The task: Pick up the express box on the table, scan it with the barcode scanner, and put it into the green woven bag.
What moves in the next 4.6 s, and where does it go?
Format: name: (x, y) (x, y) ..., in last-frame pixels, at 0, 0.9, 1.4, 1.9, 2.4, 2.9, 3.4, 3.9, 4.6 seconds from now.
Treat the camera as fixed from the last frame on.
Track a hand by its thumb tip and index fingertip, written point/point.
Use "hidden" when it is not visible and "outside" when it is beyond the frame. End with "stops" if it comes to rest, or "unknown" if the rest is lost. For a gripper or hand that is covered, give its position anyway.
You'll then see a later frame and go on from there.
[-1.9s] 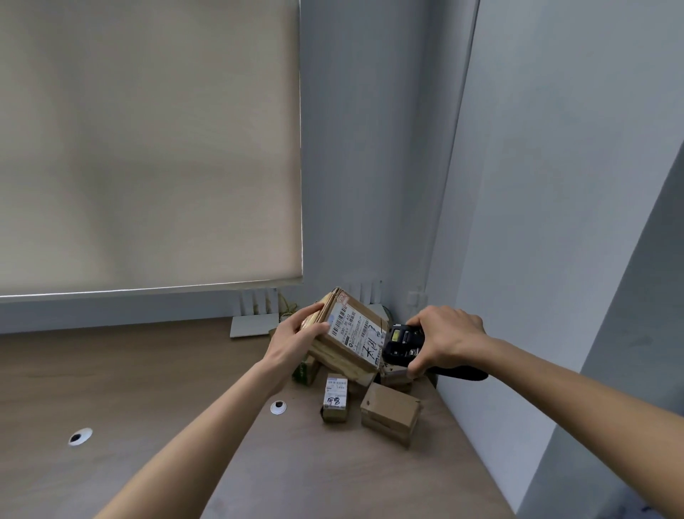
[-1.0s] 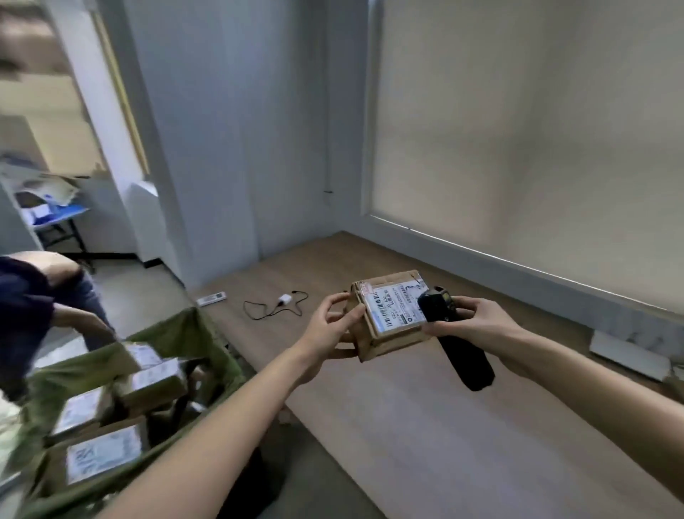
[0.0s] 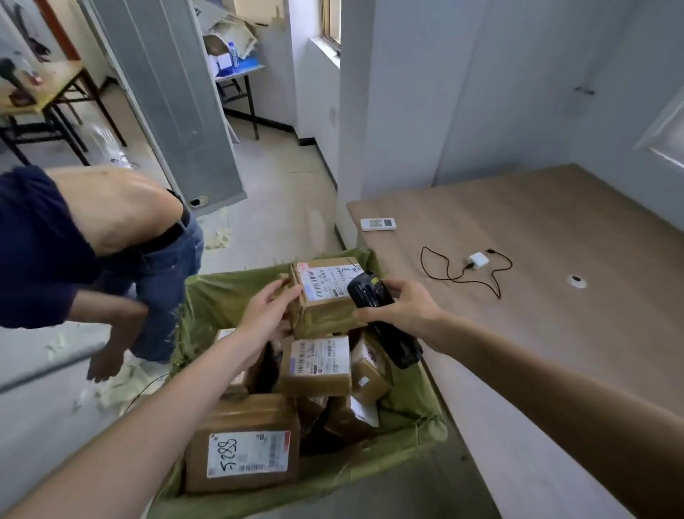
black handheld barcode scanner: (384, 320) (430, 314) hidden hidden hidden hidden hidden hidden hidden
flat cardboard box with white label: (329, 294) (351, 298) stops
left hand: (299, 286)/(287, 278) (351, 262)/(351, 252) outside unknown
right hand: (354, 318)/(366, 297) (396, 306)/(415, 284) outside unknown

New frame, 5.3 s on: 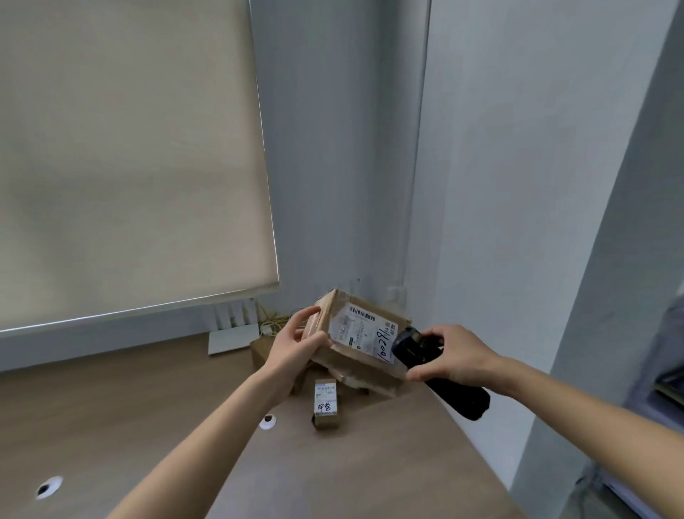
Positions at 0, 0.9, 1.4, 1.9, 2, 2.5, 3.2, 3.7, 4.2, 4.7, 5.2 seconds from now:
black handheld barcode scanner: (441, 373) (430, 391) (375, 405) outside outside hidden hidden hidden hidden hidden outside
wide taped cardboard box with numbered label: (358, 342) (344, 346) (277, 379) outside hidden hidden hidden hidden hidden hidden hidden
left hand: (329, 342)/(324, 308) (332, 369)/(305, 308) (264, 399)/(229, 334) outside outside unknown
right hand: (408, 381)/(412, 353) (393, 398)/(404, 384) (334, 421)/(346, 395) outside outside unknown

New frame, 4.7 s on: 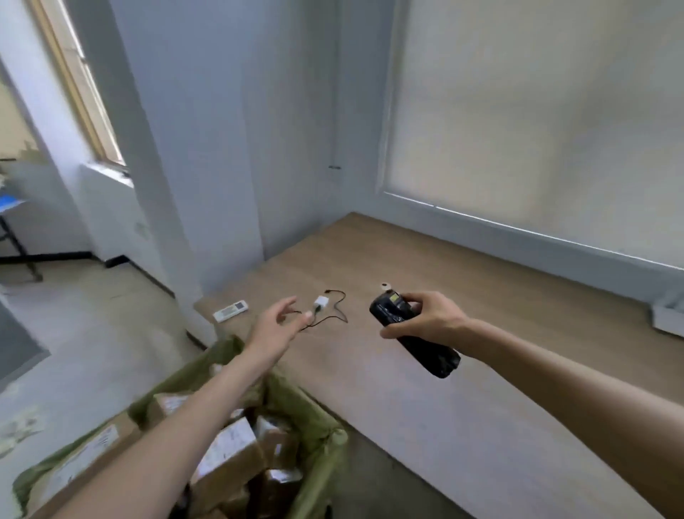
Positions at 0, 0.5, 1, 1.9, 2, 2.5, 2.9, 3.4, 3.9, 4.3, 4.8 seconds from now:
black handheld barcode scanner: (415, 334) outside outside outside outside outside outside outside outside outside outside
left hand: (315, 316)/(299, 303) outside outside outside outside outside outside outside outside outside outside
right hand: (382, 335)/(388, 314) outside outside outside outside outside outside outside outside outside outside

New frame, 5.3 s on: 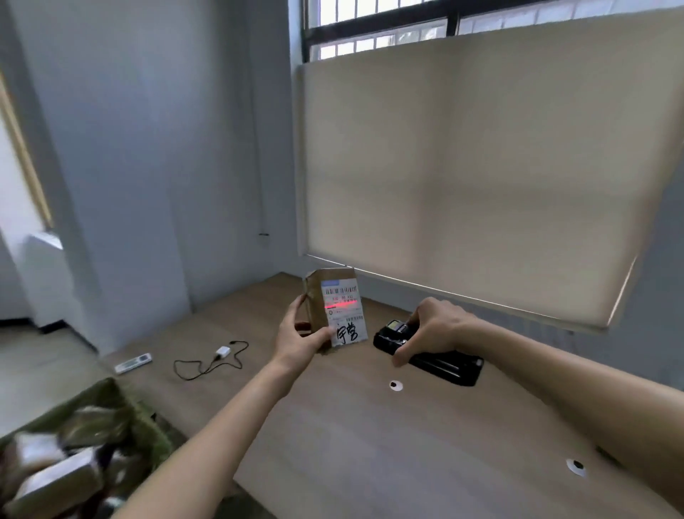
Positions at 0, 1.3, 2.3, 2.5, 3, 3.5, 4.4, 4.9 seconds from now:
black handheld barcode scanner: (429, 353) (24, 375) (126, 417) (133, 403) (176, 362) (454, 447) outside outside
small narrow box with handwritten characters: (336, 308) outside (119, 447) (120, 449) (120, 449) hidden hidden hidden
left hand: (335, 332)/(308, 296) outside (68, 423)/(62, 430) (64, 407)/(65, 406) (124, 352)/(125, 342) (359, 366)/(359, 349) outside/(682, 454) outside
right hand: (389, 364)/(409, 343) outside/(6, 368) (99, 426)/(113, 418) (102, 412)/(118, 399) (144, 364)/(166, 344) (405, 419)/(438, 395) outside outside

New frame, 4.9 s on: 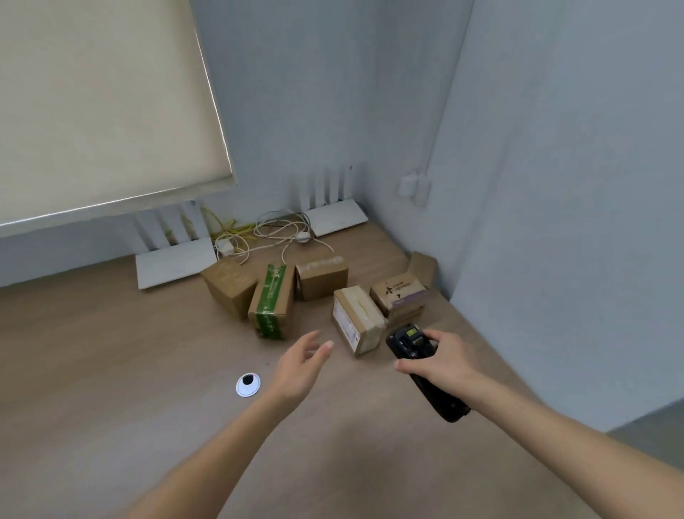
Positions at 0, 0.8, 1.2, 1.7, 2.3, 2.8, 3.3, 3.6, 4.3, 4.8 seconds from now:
black handheld barcode scanner: (429, 372) (396, 342) (384, 338) (387, 338) (394, 357) (435, 419) outside hidden hidden hidden
cardboard box with pale tape and white label: (358, 320) (347, 315) (358, 320) (357, 319) (343, 320) (357, 361) outside hidden hidden hidden
left hand: (332, 340)/(320, 328) (344, 286)/(328, 281) (344, 298)/(343, 294) (350, 306)/(340, 301) (330, 320)/(319, 300) (346, 372)/(314, 329) outside/(78, 427) unknown
right hand: (393, 369)/(409, 340) (376, 338)/(389, 319) (366, 335)/(380, 314) (368, 333)/(380, 313) (366, 345)/(381, 320) (395, 423)/(402, 365) outside unknown

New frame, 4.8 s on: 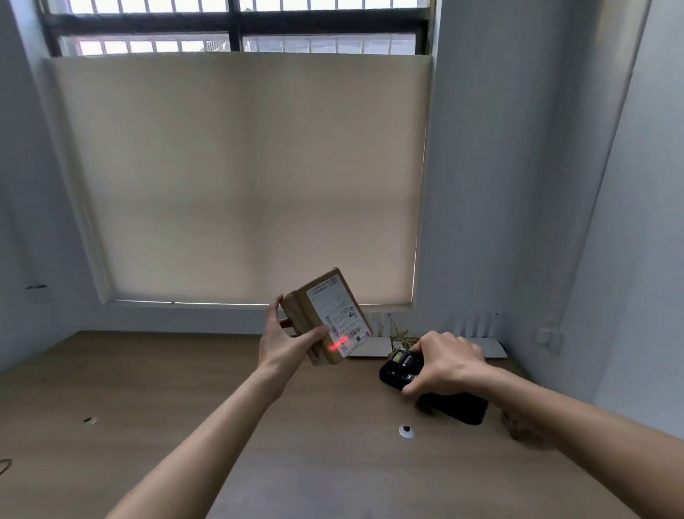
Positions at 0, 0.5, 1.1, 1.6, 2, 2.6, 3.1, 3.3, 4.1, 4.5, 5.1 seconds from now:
black handheld barcode scanner: (433, 387) (337, 392) outside outside outside outside outside outside (472, 465) (628, 489) (592, 425)
cardboard box with pale tape and white label: (326, 317) (202, 333) outside hidden hidden hidden hidden hidden hidden hidden hidden
left hand: (330, 329)/(287, 292) (214, 346)/(168, 309) outside unknown
right hand: (399, 397)/(410, 364) (294, 409)/(317, 372) outside outside outside unknown

